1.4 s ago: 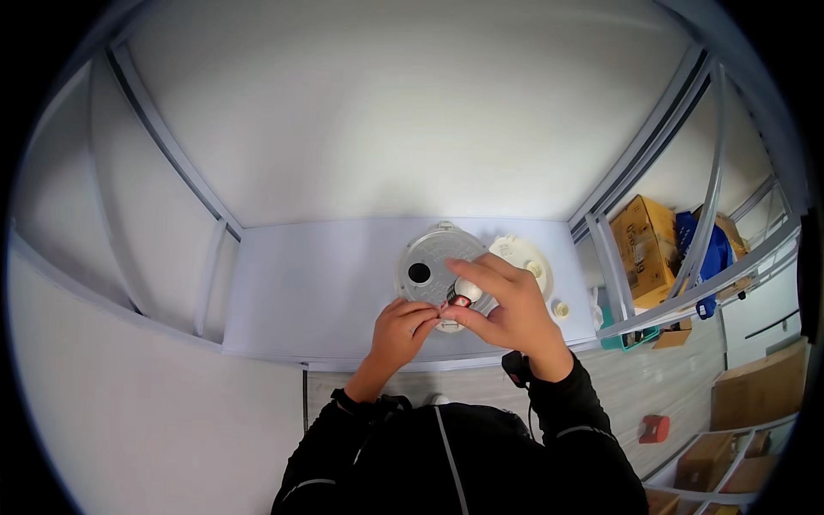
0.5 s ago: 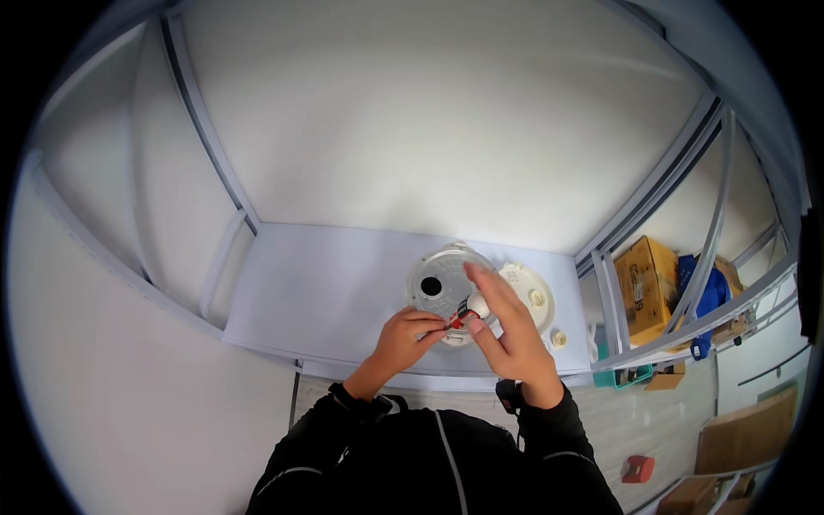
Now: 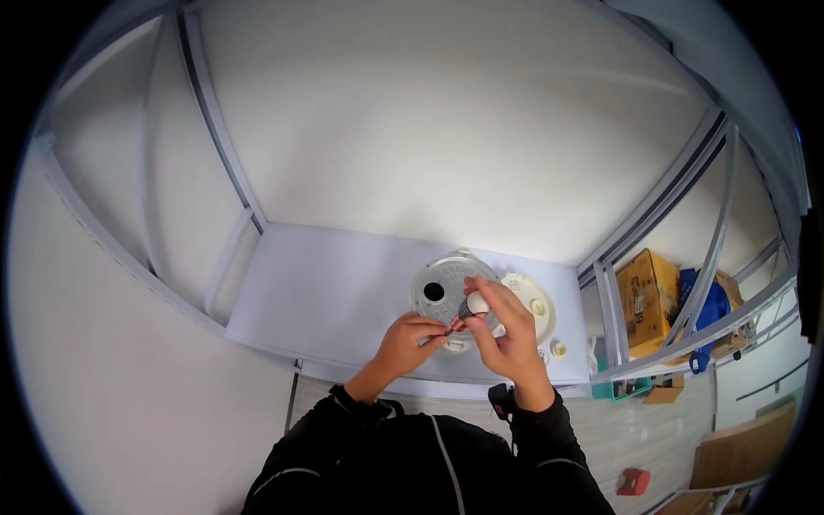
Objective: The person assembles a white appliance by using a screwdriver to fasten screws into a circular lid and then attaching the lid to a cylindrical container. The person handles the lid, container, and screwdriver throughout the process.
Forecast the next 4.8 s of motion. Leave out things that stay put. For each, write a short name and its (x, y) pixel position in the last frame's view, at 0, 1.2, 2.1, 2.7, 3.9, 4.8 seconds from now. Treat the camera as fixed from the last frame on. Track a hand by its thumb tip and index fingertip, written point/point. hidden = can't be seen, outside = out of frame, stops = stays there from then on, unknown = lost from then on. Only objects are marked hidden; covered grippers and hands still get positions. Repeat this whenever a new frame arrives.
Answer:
screwdriver with white, black and red handle: (471, 306) (467, 307) (464, 303) (474, 311) (471, 309) (477, 345)
right hand: (460, 322)/(471, 282) (458, 321)/(464, 281) (452, 325)/(459, 283) (465, 314)/(473, 279) (463, 326)/(469, 280) (465, 350)/(464, 326)

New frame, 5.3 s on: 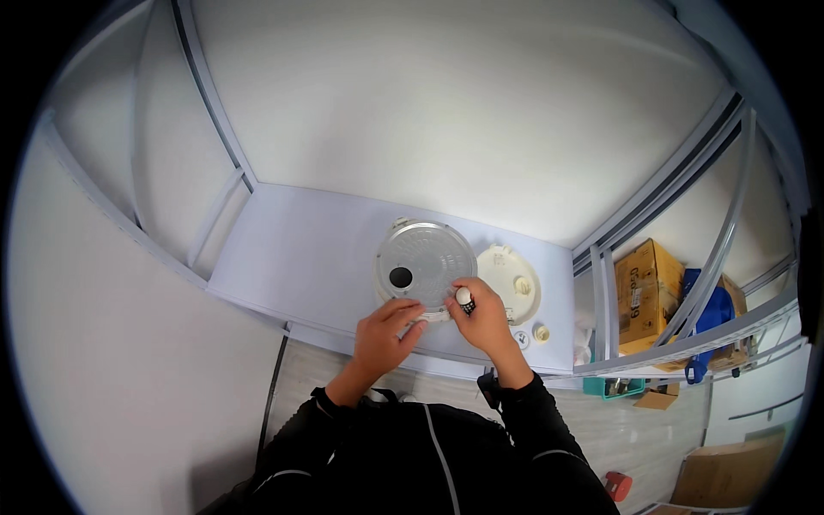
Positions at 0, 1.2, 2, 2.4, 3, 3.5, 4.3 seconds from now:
screwdriver with white, black and red handle: (466, 301) (470, 305) (470, 318) (455, 343) (439, 345) (440, 304) (429, 287)
left hand: (423, 326)/(421, 312) (404, 292)/(406, 286) (394, 299)/(400, 295) (395, 301)/(401, 298) stops
right hand: (447, 301)/(454, 286) (449, 303)/(456, 284) (447, 303)/(461, 291) (434, 324)/(452, 315) (416, 337)/(449, 311) (413, 309)/(467, 273) (403, 294)/(444, 255)

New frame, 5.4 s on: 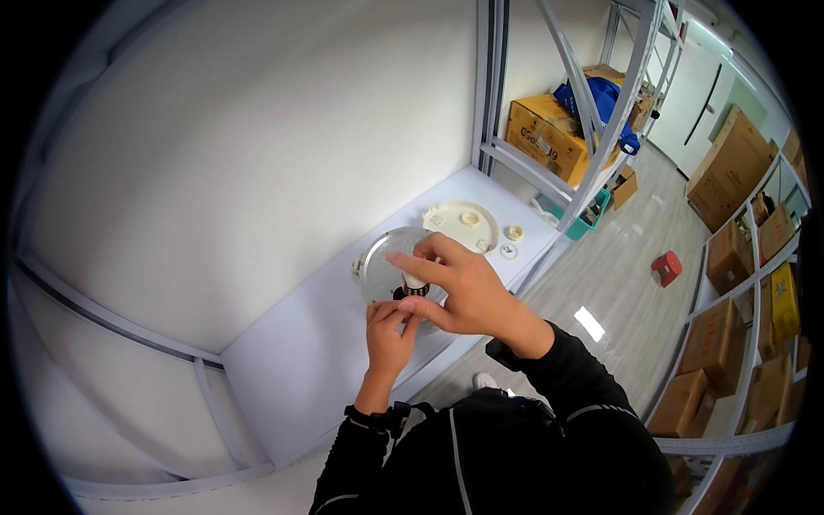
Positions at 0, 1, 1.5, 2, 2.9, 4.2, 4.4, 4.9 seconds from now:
screwdriver with white, black and red handle: (416, 283) (405, 281) (401, 282) (408, 284) (449, 270) (444, 262) stops
left hand: (418, 315)/(414, 310) (420, 316)/(416, 308) (419, 317)/(418, 310) (420, 316)/(417, 310) (429, 312)/(427, 304) (401, 289)/(396, 287) (399, 284)/(394, 282) (392, 294)/(387, 293)
right hand: (412, 300)/(393, 255) (389, 302)/(384, 257) (392, 306)/(385, 260) (403, 303)/(390, 253) (447, 281)/(433, 244) (446, 273)/(432, 258) stops

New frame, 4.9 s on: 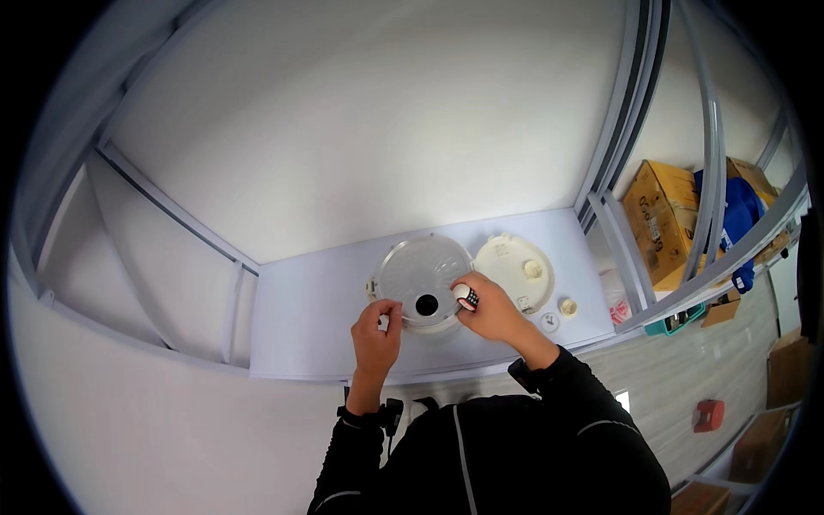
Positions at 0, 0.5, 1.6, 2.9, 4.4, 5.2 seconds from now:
screwdriver with white, black and red handle: (466, 297) (469, 295) (469, 293) (470, 294) (420, 299) (385, 293)
left hand: (395, 307)/(392, 304) (394, 320)/(393, 314) (399, 320)/(400, 313) (402, 320)/(403, 311) stops
right hand: (463, 308)/(455, 288) (464, 308)/(457, 287) (463, 307)/(460, 284) (464, 308)/(460, 284) (398, 318)/(417, 270) (370, 312)/(376, 255)

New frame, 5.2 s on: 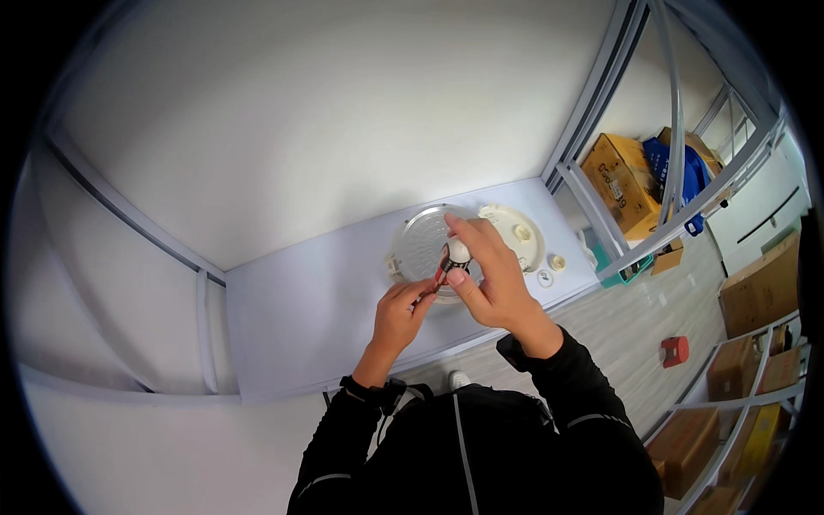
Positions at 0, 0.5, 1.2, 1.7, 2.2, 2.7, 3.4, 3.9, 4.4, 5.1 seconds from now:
screwdriver with white, black and red handle: (456, 256) (447, 254) (453, 258) (447, 261) (451, 256) (448, 250) (444, 269) (451, 266) (453, 267) (441, 263)
right hand: (434, 282)/(448, 217) (433, 273)/(436, 218) (444, 268)/(440, 229) (436, 274)/(437, 232) (428, 272)/(436, 228) (426, 272)/(438, 218) (432, 276)/(431, 228) (424, 278)/(444, 233) (420, 272)/(446, 230) (412, 286)/(428, 225)

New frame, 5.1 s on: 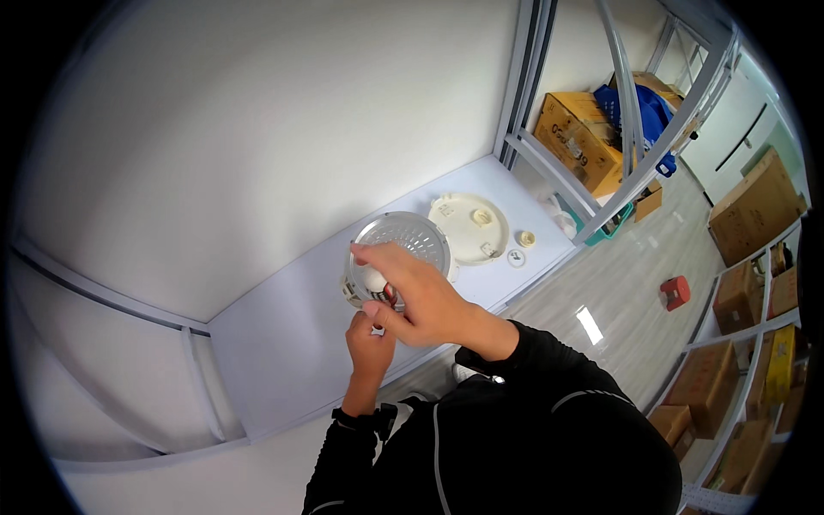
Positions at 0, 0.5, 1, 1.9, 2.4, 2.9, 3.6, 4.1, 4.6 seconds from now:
screwdriver with white, black and red handle: (377, 285) (401, 280) (478, 233) (454, 285) (450, 282) (543, 258) (553, 262) (525, 305) (497, 381)
white cylindrical container with metal plate: (399, 257) (393, 256) (395, 261) (366, 281) (340, 304) stops
round white plastic lid: (469, 228) (469, 228) (469, 228) (469, 228) (469, 228) (468, 226) (472, 225) (500, 276) (458, 362)
left hand: (396, 314)/(385, 305) (398, 316)/(381, 302) (409, 314)/(399, 302) (397, 328)/(392, 316) (400, 334)/(397, 325) (488, 273)/(491, 256) (486, 270)/(487, 257) (490, 325)/(478, 309) (450, 397)/(420, 382)
right hand: (356, 313)/(353, 250) (365, 298)/(376, 248) (467, 243)/(462, 221) (458, 296)/(419, 262) (451, 294)/(421, 273) (531, 271)/(520, 242) (537, 271)/(533, 245) (503, 315)/(499, 293) (476, 395)/(466, 377)

